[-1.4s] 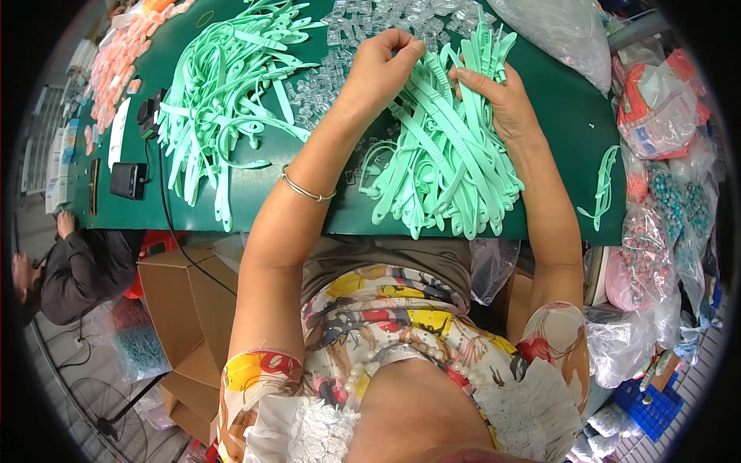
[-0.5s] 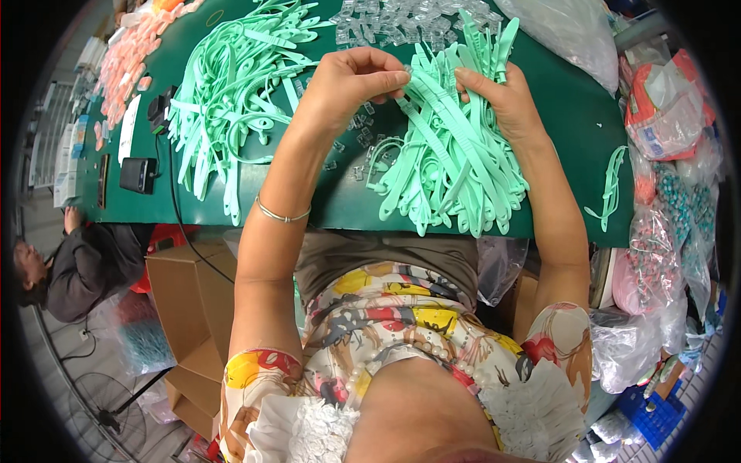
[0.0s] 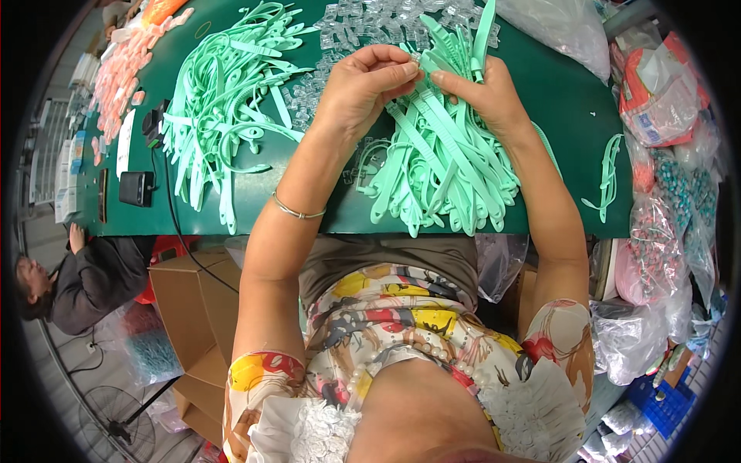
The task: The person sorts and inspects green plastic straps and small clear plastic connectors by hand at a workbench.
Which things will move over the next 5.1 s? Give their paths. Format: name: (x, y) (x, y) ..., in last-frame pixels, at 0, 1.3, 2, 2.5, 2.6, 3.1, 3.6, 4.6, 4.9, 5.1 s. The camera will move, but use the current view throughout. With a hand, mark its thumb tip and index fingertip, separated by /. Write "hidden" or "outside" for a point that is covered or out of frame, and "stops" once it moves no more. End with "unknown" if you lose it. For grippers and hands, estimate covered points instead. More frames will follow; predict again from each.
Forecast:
small clear plastic connector: hidden hidden hidden hidden (391, 78) (421, 60) (429, 65) hidden hidden hidden
left hand: (410, 65)/(408, 57) (406, 59)/(405, 72) (372, 144)/(376, 128) (367, 101)/(369, 95) (385, 82)/(381, 77) (417, 67)/(415, 60) (425, 69)/(424, 57) (435, 77)/(426, 86) (433, 67)/(426, 80) (417, 53)/(413, 67)
right hand: (437, 78)/(437, 74) (434, 81)/(433, 70) (445, 76)/(435, 67) (444, 73)/(442, 68) (444, 75)/(440, 67) (446, 75)/(443, 59) (443, 78)/(443, 55) (436, 85)/(437, 61) (435, 86)/(434, 65) (434, 87)/(432, 67)

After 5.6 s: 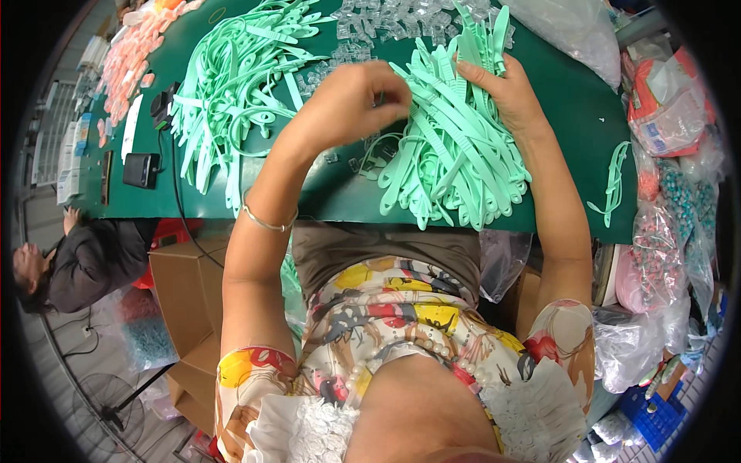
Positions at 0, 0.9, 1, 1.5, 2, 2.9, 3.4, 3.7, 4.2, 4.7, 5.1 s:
small clear plastic connector: hidden (397, 99) (408, 72) (436, 44) (447, 56) hidden hidden hidden hidden hidden hidden
small clear plastic connector: hidden hidden hidden hidden hidden hidden hidden hidden (371, 108) (378, 76) (434, 58)
left hand: (398, 112)/(402, 100) (386, 113)/(389, 100) (403, 81)/(397, 72) (433, 50)/(428, 37) (443, 57)/(441, 46) (439, 46)/(434, 61) (386, 91)/(392, 77) (362, 131)/(376, 118) (351, 108)/(357, 97) (373, 85)/(372, 77) (431, 55)/(431, 57)
right hand: (462, 65)/(456, 58) (462, 62)/(457, 63) (465, 62)/(460, 65) (464, 68)/(457, 63) (461, 70)/(451, 61) (454, 73)/(452, 65) (462, 59)/(470, 76) (460, 62)/(471, 78) (460, 64)/(465, 75) (458, 67)/(457, 67) (456, 73)/(459, 76)

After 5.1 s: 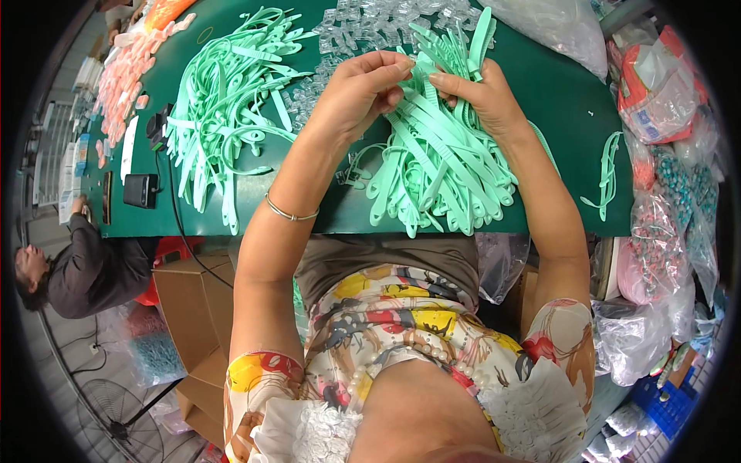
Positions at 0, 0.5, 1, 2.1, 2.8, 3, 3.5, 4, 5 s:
small clear plastic connector: hidden hidden hidden (365, 124) (393, 66) (399, 56) (408, 65) (410, 63) hidden
left hand: (409, 63)/(411, 65) (419, 63)/(414, 77) (424, 58)/(419, 72) (354, 137)/(350, 124) (389, 68)/(381, 63) (399, 61)/(390, 54) (406, 70)/(402, 55) (398, 53)/(403, 54) (410, 61)/(409, 81)

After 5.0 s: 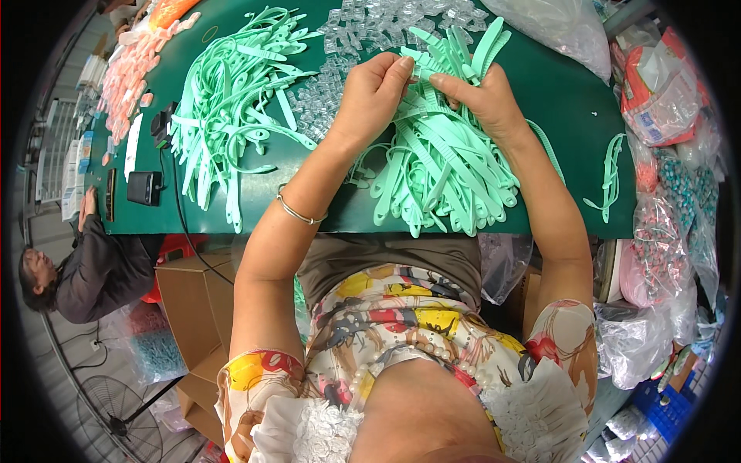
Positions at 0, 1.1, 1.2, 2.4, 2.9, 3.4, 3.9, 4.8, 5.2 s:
small clear plastic connector: hidden hidden hidden (368, 115) (365, 129) (365, 126) (397, 70) (412, 60) hidden
left hand: (414, 60)/(414, 81) (402, 52)/(399, 73) (400, 54)/(396, 75) (358, 125)/(361, 110) (348, 137)/(351, 125) (350, 130)/(350, 119) (392, 71)/(384, 63) (402, 54)/(404, 54) (420, 69)/(411, 71)
right hand: (437, 79)/(439, 79) (439, 78)/(436, 73) (439, 76)/(436, 72) (447, 66)/(446, 58) (443, 69)/(442, 64) (441, 70)/(439, 62) (443, 73)/(443, 72) (441, 71)/(442, 73) (435, 79)/(429, 66)

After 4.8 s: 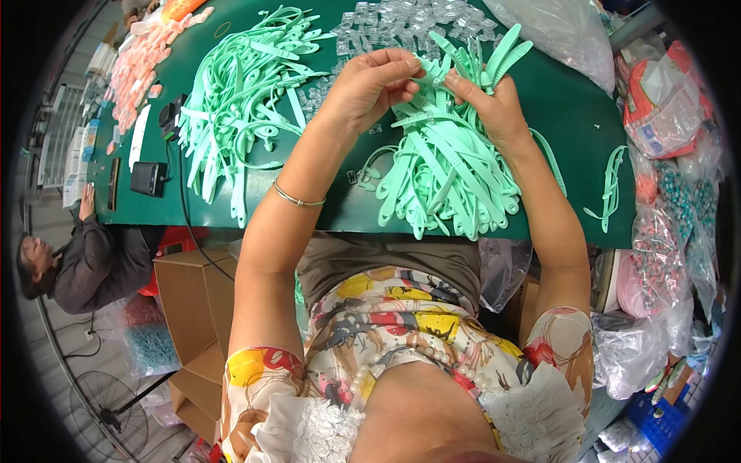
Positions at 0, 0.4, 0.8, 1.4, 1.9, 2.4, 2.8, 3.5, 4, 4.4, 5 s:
small clear plastic connector: hidden hidden hidden hidden (378, 123) (416, 69) (419, 71) hidden hidden hidden hidden
left hand: (413, 60)/(415, 60) (430, 75)/(420, 77) (435, 69)/(430, 79) (405, 60)/(398, 67) (373, 126)/(368, 117) (412, 67)/(417, 71) (414, 68)/(416, 72) (427, 71)/(425, 79) (427, 64)/(417, 71) (435, 71)/(422, 80) (434, 64)/(432, 77)
right hand: (451, 78)/(451, 80) (444, 86)/(439, 73) (444, 89)/(441, 75) (458, 73)/(449, 65) (457, 71)/(453, 80) (448, 86)/(449, 83) (447, 89)/(450, 84) (442, 92)/(444, 82) (442, 93)/(440, 78) (439, 92)/(439, 75) (446, 89)/(445, 78)

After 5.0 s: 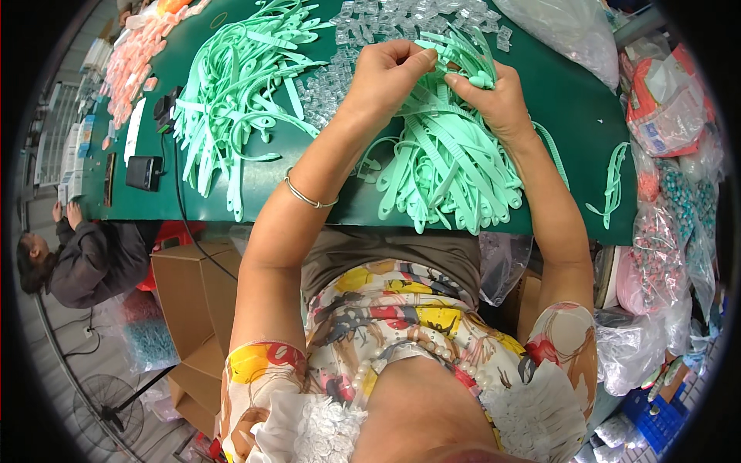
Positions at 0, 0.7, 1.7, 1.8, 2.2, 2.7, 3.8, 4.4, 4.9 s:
small clear plastic connector: hidden hidden (334, 132) (333, 124) (405, 82) (423, 70) hidden hidden hidden
left hand: (436, 54)/(433, 67) (346, 173)/(347, 148) (330, 137)/(325, 126) (330, 129)/(324, 119) (397, 78)/(396, 79) (412, 61)/(416, 70) (419, 63)/(422, 79) (423, 57)/(422, 64) (343, 142)/(341, 131)
right hand: (448, 80)/(447, 68) (451, 69)/(450, 70) (455, 76)/(449, 69) (455, 76)/(447, 66) (451, 76)/(446, 58) (447, 82)/(445, 61) (441, 83)/(436, 70) (451, 71)/(443, 64) (464, 59)/(460, 72)

